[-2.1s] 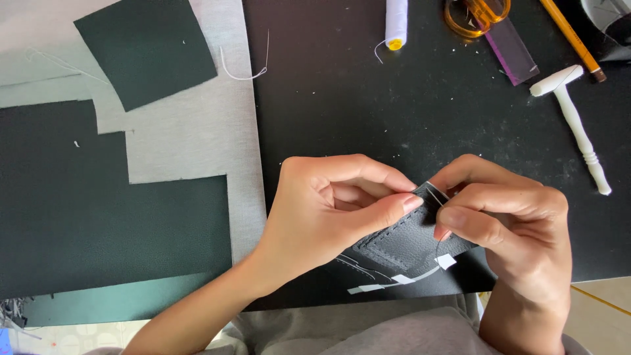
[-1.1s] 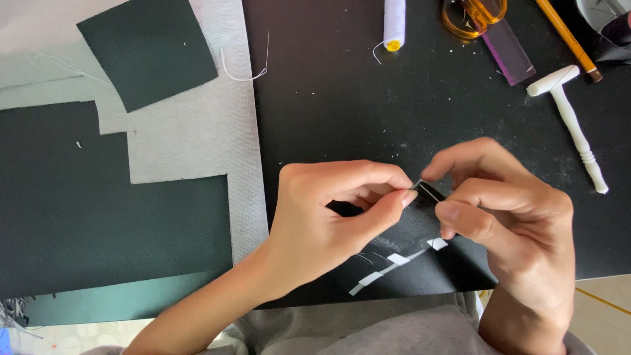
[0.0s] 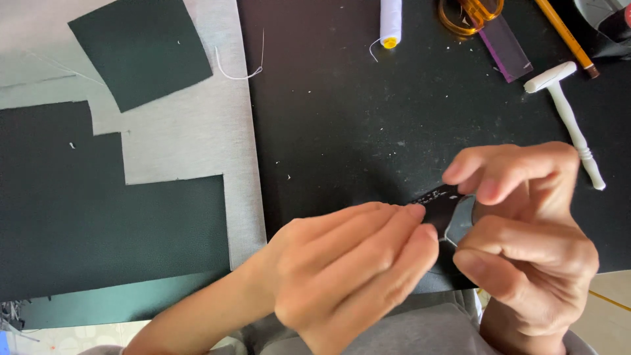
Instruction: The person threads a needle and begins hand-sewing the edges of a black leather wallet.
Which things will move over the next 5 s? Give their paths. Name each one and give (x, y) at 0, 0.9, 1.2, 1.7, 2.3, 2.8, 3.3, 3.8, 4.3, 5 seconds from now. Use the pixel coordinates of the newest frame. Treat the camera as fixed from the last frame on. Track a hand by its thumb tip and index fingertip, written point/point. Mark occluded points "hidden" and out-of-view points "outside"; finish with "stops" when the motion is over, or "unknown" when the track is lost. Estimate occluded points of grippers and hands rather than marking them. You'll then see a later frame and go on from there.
black leather wallet piece: (434, 212) (394, 199) (397, 202) (402, 207) (405, 211) (404, 208) (439, 207) (396, 234) (388, 207) (390, 213)
silver sewing needle: (451, 242) hidden hidden hidden hidden hidden (456, 236) (426, 185) (380, 134) (395, 151)
length of black thread: hidden hidden hidden (499, 197) (487, 217) (489, 196) (481, 216) (449, 194) (423, 176) (429, 193)
left hand: (427, 250)/(426, 235) (427, 273)/(431, 264) (421, 277)/(432, 267) (436, 285)/(438, 268) (442, 282)/(441, 268) (431, 256)/(429, 251) (399, 226)/(411, 220) (396, 191)/(396, 182) (377, 155)/(378, 156) (384, 165)/(387, 167)
right hand: (469, 247)/(458, 266) (472, 255)/(459, 258) (483, 252)/(469, 253) (483, 266)/(474, 261) (491, 264)/(477, 261) (495, 250)/(468, 248) (434, 245)/(470, 221) (448, 200)/(460, 221) (446, 181)/(454, 200) (400, 197)/(451, 169)

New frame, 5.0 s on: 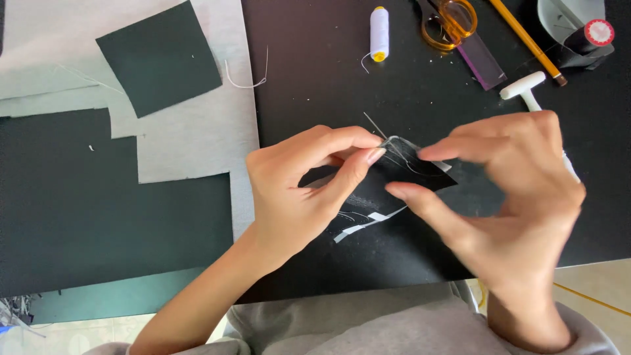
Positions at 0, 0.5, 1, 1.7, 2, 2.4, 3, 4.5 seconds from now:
black leather wallet piece: (380, 187) (375, 193) (378, 186) (373, 181) (368, 168) (377, 189) (386, 194) (382, 198)
silver sewing needle: (383, 134) (386, 140) (397, 147) (400, 144) (430, 153) (423, 146) (434, 166) (419, 182)
length of black thread: (412, 169) hidden hidden hidden hidden (428, 169) hidden hidden
left hand: (374, 147)/(376, 148) (374, 145)/(375, 143) (374, 143)/(375, 141) (369, 137)/(371, 142) (353, 125)/(360, 132) (372, 146)/(372, 146) (377, 158)/(380, 160) (383, 169)/(388, 166)
right hand: (389, 178)/(431, 152) (409, 141)/(415, 175) (403, 138)/(415, 131) (430, 149)/(428, 166) (454, 157)/(449, 174) (450, 149)/(455, 153) (456, 156)/(457, 161) (443, 168)/(440, 178)

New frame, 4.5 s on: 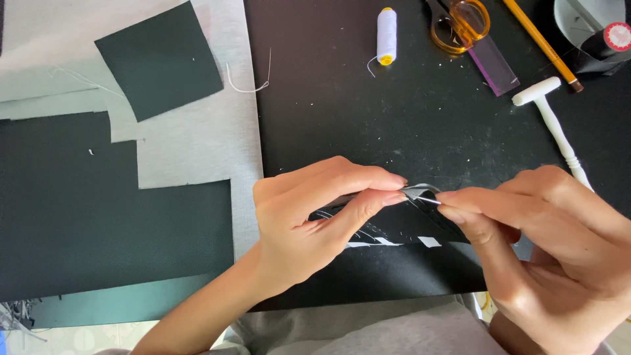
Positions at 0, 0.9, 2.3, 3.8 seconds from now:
black leather wallet piece: (389, 219) (397, 216) (379, 175) (390, 187)
silver sewing needle: (429, 200) (432, 195) (411, 202) hidden
left hand: (391, 189)/(396, 186) (396, 187)/(398, 187) (403, 211)/(406, 204) (372, 164)/(375, 173)
right hand: (454, 186)/(451, 197) (453, 193)/(449, 193) (444, 196)/(445, 192) (522, 11)/(485, 55)

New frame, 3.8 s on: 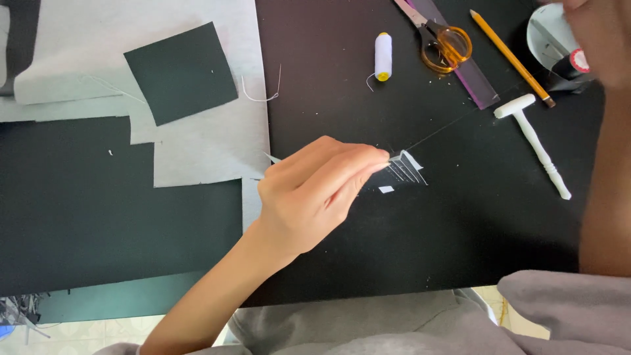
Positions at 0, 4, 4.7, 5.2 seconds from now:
black leather wallet piece: (389, 173) (360, 196) (366, 171) (366, 171)
length of black thread: (454, 123) (507, 128) (493, 128) (487, 128)
left hand: (374, 154)/(377, 160) (392, 154)/(390, 158) (406, 155)/(408, 125) (388, 136)/(391, 137)
right hand: (489, 34)/(463, 67) (517, 13)/(507, 23) (409, 141)/(399, 151) (408, 147)/(397, 146)

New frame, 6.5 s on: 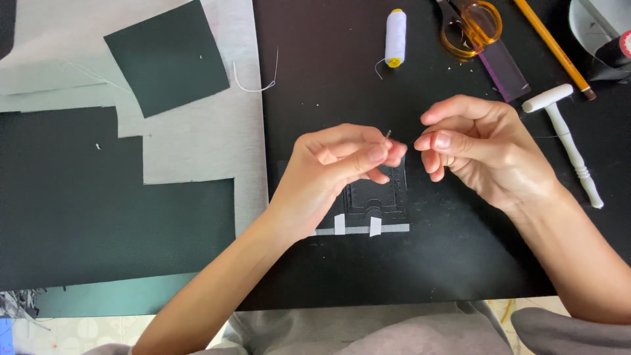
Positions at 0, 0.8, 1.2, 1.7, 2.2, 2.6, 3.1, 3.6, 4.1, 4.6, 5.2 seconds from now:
silver sewing needle: (387, 135) (406, 164) (411, 162) (419, 158) (419, 185) (426, 188) (426, 186) (426, 187) (428, 187) (428, 188) (425, 173)
length of black thread: (424, 130) (421, 159) (409, 155) (429, 153) (433, 182) (438, 183) (437, 182) (437, 183) (438, 184) (439, 185) (448, 163)
left hand: (384, 153)/(390, 148) (398, 171)/(402, 167) (394, 166)/(396, 160) (406, 177)/(407, 173) (409, 197)/(410, 188) (412, 203)/(412, 192) (412, 199)/(414, 191) (415, 197)/(413, 192) (414, 199)/(411, 197) (412, 195)/(412, 198) (395, 175)/(404, 183)
right hand: (435, 141)/(424, 121) (409, 176)/(399, 152) (416, 159)/(415, 158) (435, 153)/(439, 158) (439, 170)/(440, 178) (445, 171)/(437, 183) (435, 172)/(440, 183) (437, 173)/(442, 183) (437, 176)/(439, 187) (434, 179)/(435, 186) (473, 141)/(462, 148)

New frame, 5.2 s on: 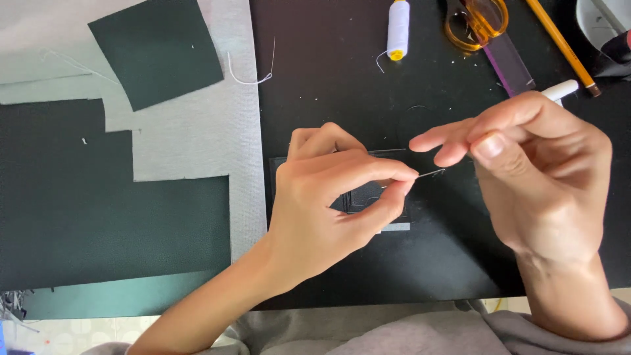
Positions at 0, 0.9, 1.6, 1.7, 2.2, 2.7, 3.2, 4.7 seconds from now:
silver sewing needle: (430, 174) (323, 76) (416, 185) (417, 183) (407, 183) (419, 205) (413, 160) (441, 217)
length of black thread: (454, 163) (426, 132) (405, 149) (400, 151) (415, 145) (407, 181) (419, 159) (451, 213)
left hand: (398, 174)/(408, 184) (326, 102)/(325, 99) (397, 166)/(401, 179) (398, 172)/(402, 179) (391, 169)/(393, 178) (400, 184)/(404, 196) (396, 163)/(399, 166) (429, 228)/(423, 218)
right hand: (482, 140)/(469, 147) (454, 146)/(454, 138) (422, 151)/(420, 153) (420, 152)/(416, 154) (432, 162)/(439, 83) (417, 177)/(409, 180) (429, 160)/(427, 156) (464, 196)/(459, 199)

